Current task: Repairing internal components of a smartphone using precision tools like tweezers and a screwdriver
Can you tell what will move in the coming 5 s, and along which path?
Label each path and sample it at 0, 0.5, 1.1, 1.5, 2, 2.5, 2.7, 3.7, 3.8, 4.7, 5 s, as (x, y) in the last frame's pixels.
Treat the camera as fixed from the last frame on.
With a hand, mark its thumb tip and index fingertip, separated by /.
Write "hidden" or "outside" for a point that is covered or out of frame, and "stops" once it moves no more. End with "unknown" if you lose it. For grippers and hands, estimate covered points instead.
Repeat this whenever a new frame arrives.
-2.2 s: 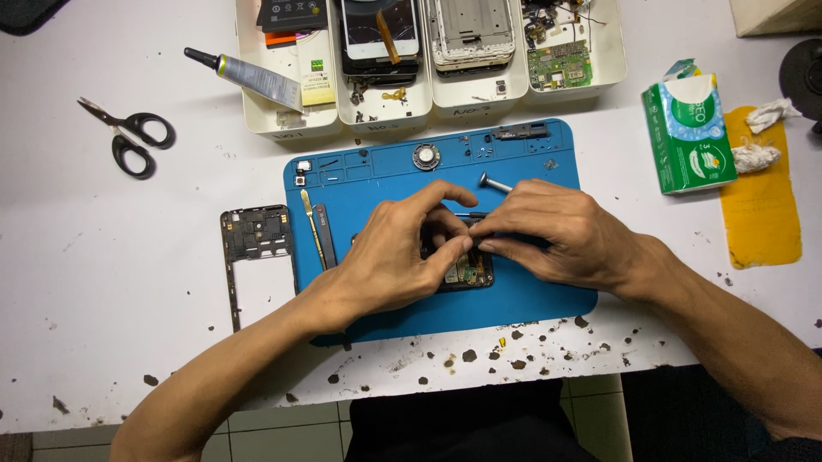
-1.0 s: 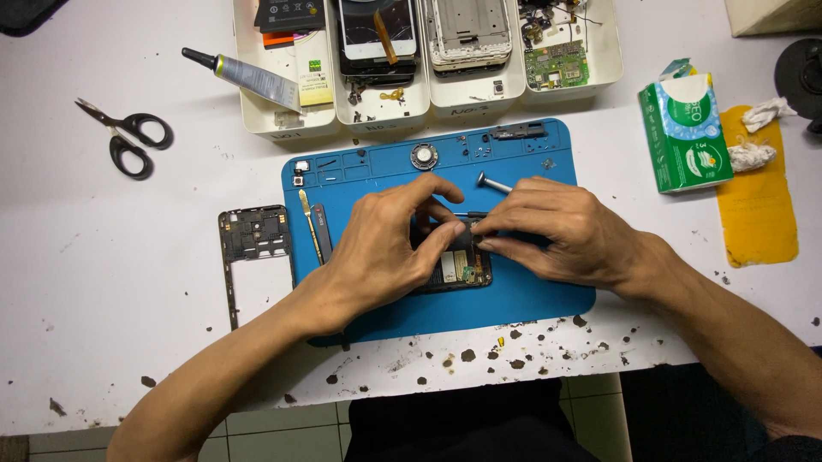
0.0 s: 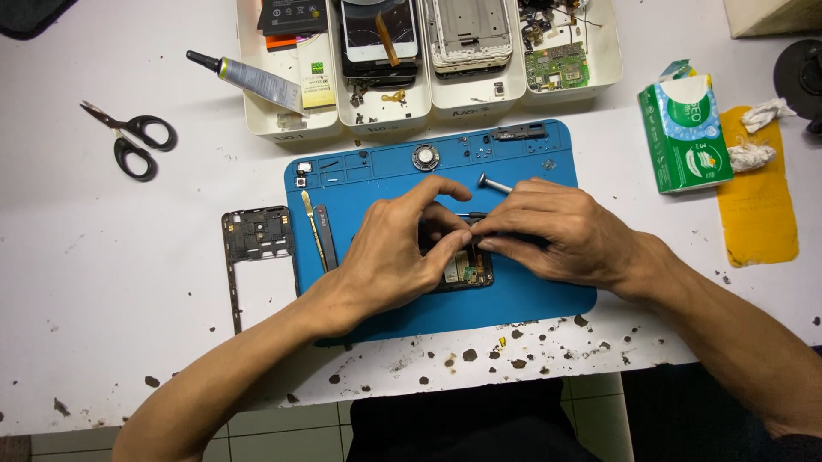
left hand: (461, 238)/(471, 202) (457, 241)/(465, 191) (461, 239)/(471, 201) (445, 207)/(447, 206) (430, 296)/(438, 259) (460, 292)/(469, 255) (455, 282)/(472, 263) (453, 295)/(490, 268) (463, 294)/(490, 271) (438, 259)/(468, 246) (444, 267)/(468, 247)
right hand: (485, 239)/(473, 233) (483, 238)/(469, 230) (487, 236)/(475, 232) (495, 235)/(481, 234) (508, 280)/(495, 268) (510, 291)/(501, 277) (507, 285)/(496, 275) (506, 261)/(484, 235) (507, 259)/(486, 235) (496, 242)/(486, 214) (483, 295)/(492, 263)

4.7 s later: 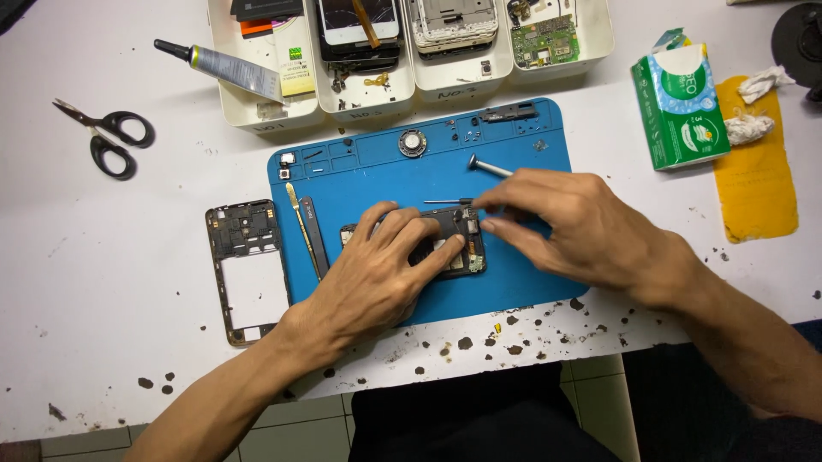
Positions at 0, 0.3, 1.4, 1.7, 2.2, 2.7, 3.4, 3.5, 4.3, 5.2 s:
black tweezers: (317, 246) (317, 246) (317, 246) (317, 246) (317, 246) (317, 246) (317, 246) (317, 246) (327, 256) (588, 231)
thin brass pry tool: (310, 246) (310, 246) (310, 246) (310, 246) (310, 246) (310, 246) (303, 270) (301, 270) (293, 233) (293, 233)
left hand: (429, 249)/(459, 234) (435, 256)/(459, 236) (440, 263)/(459, 256) (438, 267)/(456, 260) (288, 215)/(262, 218) (268, 232)/(290, 212) (282, 253)/(307, 245) (286, 257)/(304, 252) (328, 237)/(307, 253) (439, 291)/(439, 212)
right hand: (487, 229)/(475, 201) (476, 284)/(484, 251) (498, 266)/(498, 238) (502, 261)/(503, 235) (528, 261)/(536, 271) (578, 271)/(565, 278) (562, 258)/(560, 247) (559, 258)/(559, 245) (548, 267)/(548, 253) (550, 248)/(554, 228)

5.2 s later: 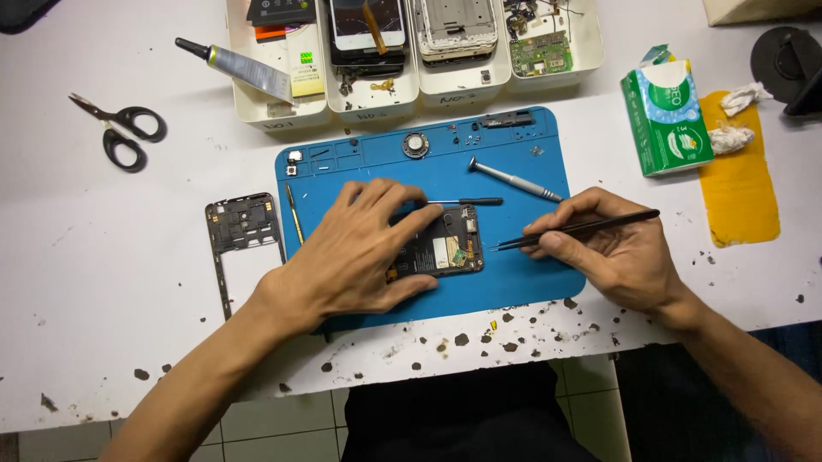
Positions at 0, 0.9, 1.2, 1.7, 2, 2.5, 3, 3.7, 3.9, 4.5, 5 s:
black tweezers: (581, 228) (554, 220) (553, 223) (549, 225) (548, 226) (548, 226) (542, 223) (536, 225) stops
left hand: (437, 285)/(438, 209) (429, 274)/(427, 211) (430, 274)/(428, 213) (428, 276)/(428, 213) (428, 275)/(428, 213) (428, 277)/(428, 212) (429, 277)/(429, 212) (428, 277)/(430, 213) (427, 275)/(444, 222) (427, 272)/(443, 231) (427, 273)/(443, 231)
right hand: (545, 245)/(548, 226) (509, 238)/(509, 223) (508, 241)/(507, 226) (513, 251)/(507, 229) (520, 240)/(504, 226) (529, 238)/(510, 224) (537, 250)/(527, 219) (536, 245)/(522, 225) (523, 242)/(508, 227) (494, 241)/(493, 229) (494, 242)/(493, 228)

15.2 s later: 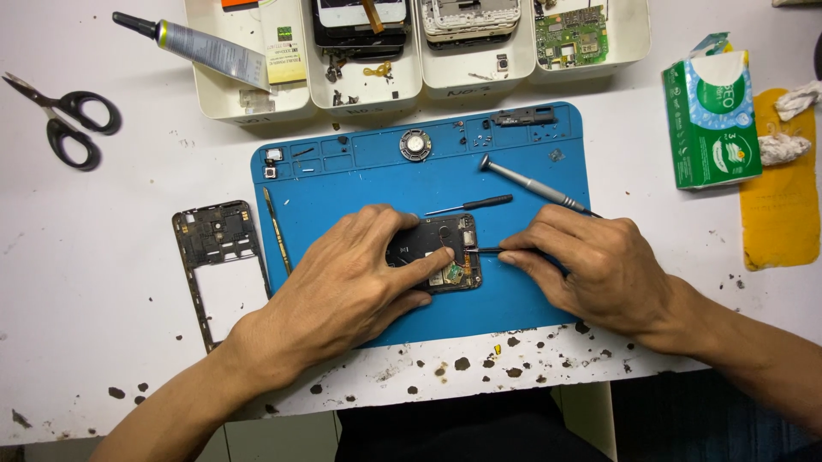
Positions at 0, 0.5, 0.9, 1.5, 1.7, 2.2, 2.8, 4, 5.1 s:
right hand: (503, 256)/(507, 246) (513, 262)/(517, 248) (508, 265)/(512, 252) (503, 261)/(508, 250) (506, 264)/(511, 253) (506, 268)/(507, 254) (502, 268)/(500, 255) (521, 243)/(509, 250) (509, 261)/(502, 252)

